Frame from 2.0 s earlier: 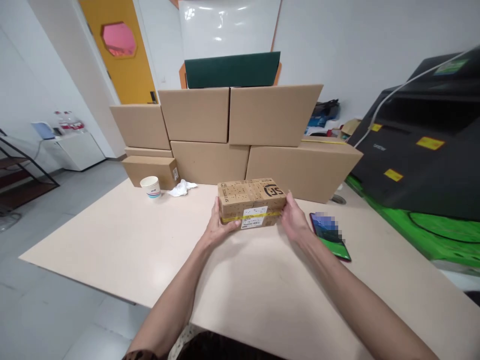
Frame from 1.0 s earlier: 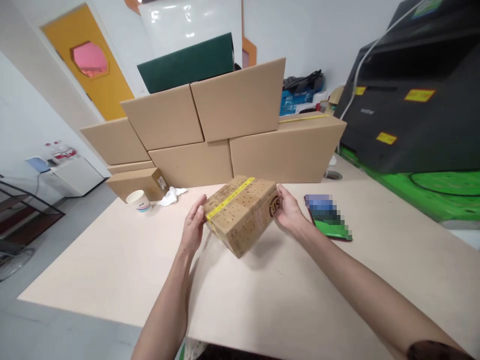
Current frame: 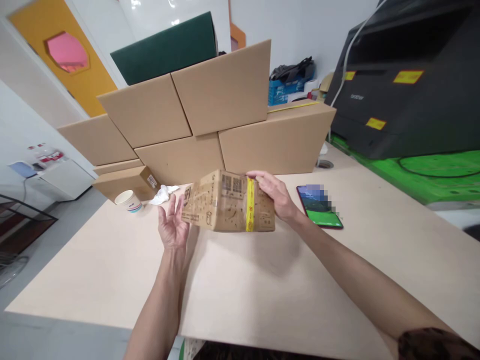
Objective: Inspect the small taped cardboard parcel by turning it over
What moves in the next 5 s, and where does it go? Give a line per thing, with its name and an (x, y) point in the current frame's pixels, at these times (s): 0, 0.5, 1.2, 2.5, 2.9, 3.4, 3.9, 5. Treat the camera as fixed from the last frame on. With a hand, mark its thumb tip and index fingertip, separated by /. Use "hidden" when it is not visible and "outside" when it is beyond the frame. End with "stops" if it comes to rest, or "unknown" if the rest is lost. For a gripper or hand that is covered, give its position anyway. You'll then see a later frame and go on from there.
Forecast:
small cardboard parcel with yellow tape: (229, 202) (232, 203) (230, 199) (212, 197) (229, 197) (228, 203) (223, 205) (218, 201)
left hand: (160, 204)/(175, 195) (192, 203)/(194, 192) (178, 200)/(193, 189) (167, 201)/(176, 192) (186, 205)/(203, 195) (180, 208)/(197, 192) (202, 208)/(209, 192) (192, 203)/(191, 193)
right hand: (260, 178)/(248, 177) (263, 171)/(259, 175) (274, 165)/(262, 166) (247, 188)/(239, 188) (247, 193)/(239, 196) (251, 191)/(237, 184) (245, 193)/(235, 183) (239, 198)/(237, 192)

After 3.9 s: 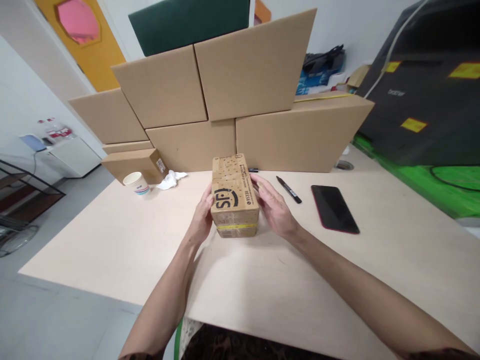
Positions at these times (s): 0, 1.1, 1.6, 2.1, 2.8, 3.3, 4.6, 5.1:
small cardboard parcel with yellow tape: (234, 195) (228, 190) (234, 187) (230, 174) (238, 194) (232, 190) (239, 180) (252, 178)
left hand: (213, 196)/(220, 181) (202, 190)/(200, 180) unknown
right hand: (260, 185)/(249, 174) (252, 189)/(248, 184) (260, 182)/(246, 180) unknown

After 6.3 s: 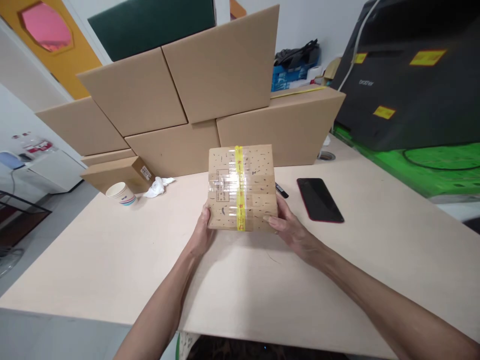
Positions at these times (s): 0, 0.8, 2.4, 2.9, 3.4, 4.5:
small cardboard parcel with yellow tape: (241, 188) (241, 185) (272, 209) (265, 208) (250, 197) (243, 194)
left hand: (206, 205)/(221, 195) (216, 219)/(209, 190) (233, 222)/(221, 193) (219, 220)/(223, 196) (195, 211)/(206, 191) (212, 208)/(199, 184)
right hand: (269, 215)/(263, 190) (269, 205)/(259, 203) unknown

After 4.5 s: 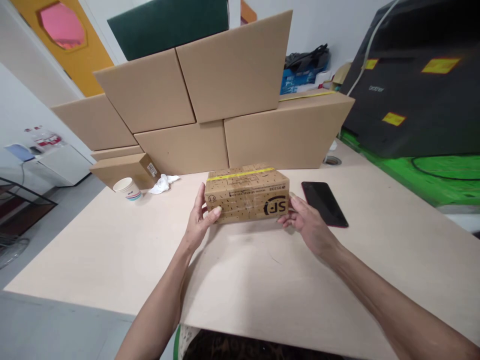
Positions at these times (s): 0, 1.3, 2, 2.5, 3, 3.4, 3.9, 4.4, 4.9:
small cardboard parcel with yellow tape: (247, 194) (242, 182) (237, 188) (244, 192) (271, 200) (247, 198) (242, 194) (247, 192) (238, 199)
left hand: (217, 206)/(203, 182) (206, 200)/(205, 184) (215, 209)/(195, 181) (206, 201)/(199, 183) (218, 202)/(231, 207) (212, 202)/(215, 196) (203, 207)/(193, 192) (215, 208)/(196, 190) (204, 202)/(187, 181)
right hand: (289, 196)/(279, 199) (293, 203)/(291, 184) (279, 208)/(272, 201) (293, 222)/(292, 197) unknown

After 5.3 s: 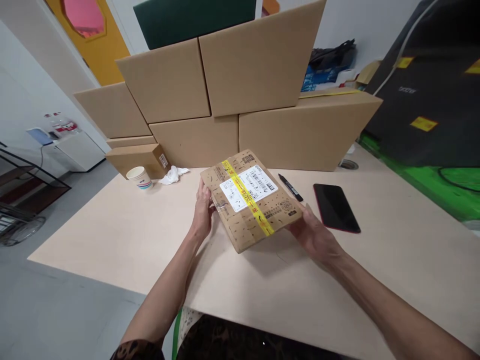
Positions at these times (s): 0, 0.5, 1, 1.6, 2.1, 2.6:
small cardboard parcel with yellow tape: (249, 198) (244, 202) (248, 213) (268, 201) (272, 215) (264, 202)
left hand: (209, 186)/(212, 174) (208, 183)/(223, 179) (220, 210)/(203, 170) (224, 208)/(221, 177) (229, 195)/(239, 191) (230, 206)/(226, 182)
right hand: (301, 205)/(275, 194) (283, 225)/(268, 198) (283, 224)/(271, 197) (295, 209)/(291, 193) (300, 201)/(286, 195) (297, 203)/(286, 187)

